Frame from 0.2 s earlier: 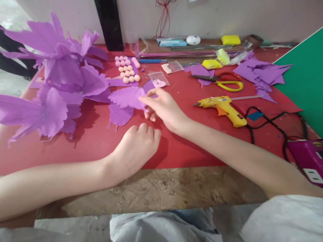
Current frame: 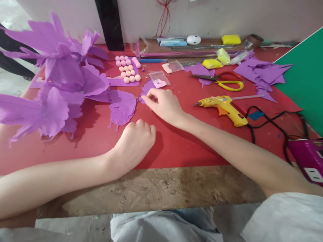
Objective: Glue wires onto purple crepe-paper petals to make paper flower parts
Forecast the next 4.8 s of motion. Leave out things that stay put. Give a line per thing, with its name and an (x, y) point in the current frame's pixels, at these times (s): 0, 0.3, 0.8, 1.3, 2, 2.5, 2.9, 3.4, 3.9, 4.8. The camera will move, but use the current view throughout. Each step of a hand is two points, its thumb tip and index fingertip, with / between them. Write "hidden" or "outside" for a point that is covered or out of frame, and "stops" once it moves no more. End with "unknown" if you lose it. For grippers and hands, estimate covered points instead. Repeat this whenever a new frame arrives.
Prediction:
purple petal with dark outline: (147, 89) (148, 93) (150, 85) (167, 94) (156, 108) (165, 106) (164, 108) stops
left hand: (134, 134)/(140, 140) (135, 131)/(140, 136) (141, 122)/(140, 122) (171, 112)/(169, 102) (162, 111)/(158, 110) (144, 87)/(159, 110) (169, 109)/(160, 115) (167, 108)/(157, 108) (163, 106)/(154, 112) (160, 105)/(155, 108)
right hand: (144, 98)/(146, 101) (159, 95)/(155, 98) (160, 87)/(157, 88) (175, 103)/(176, 102) (170, 114)/(157, 113) (177, 99)/(173, 106) (173, 101)/(170, 106) (167, 108)/(168, 110) (165, 111)/(169, 109) (169, 106)/(170, 107)

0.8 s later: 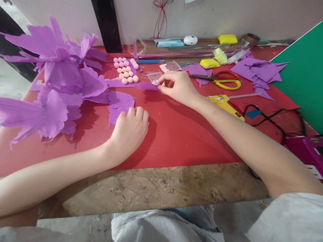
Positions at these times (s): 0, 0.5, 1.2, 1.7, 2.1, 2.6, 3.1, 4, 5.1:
purple petal with dark outline: (148, 86) (165, 95) (155, 108) (164, 106) (162, 108) (162, 111) (162, 111) (162, 110) (159, 108)
left hand: (139, 123)/(138, 123) (166, 112)/(165, 103) (158, 111)/(155, 110) (141, 88)/(156, 110) (165, 109)/(157, 115) (163, 108)/(154, 108) (160, 106)/(152, 112) (156, 105)/(152, 109) (154, 103)/(150, 104)
right hand: (158, 88)/(155, 89) (170, 103)/(172, 102) (166, 114)/(154, 113) (173, 99)/(169, 106) (169, 101)/(166, 106) (163, 108)/(164, 110) (162, 112)/(165, 109) (166, 106)/(167, 108) (165, 105)/(166, 108)

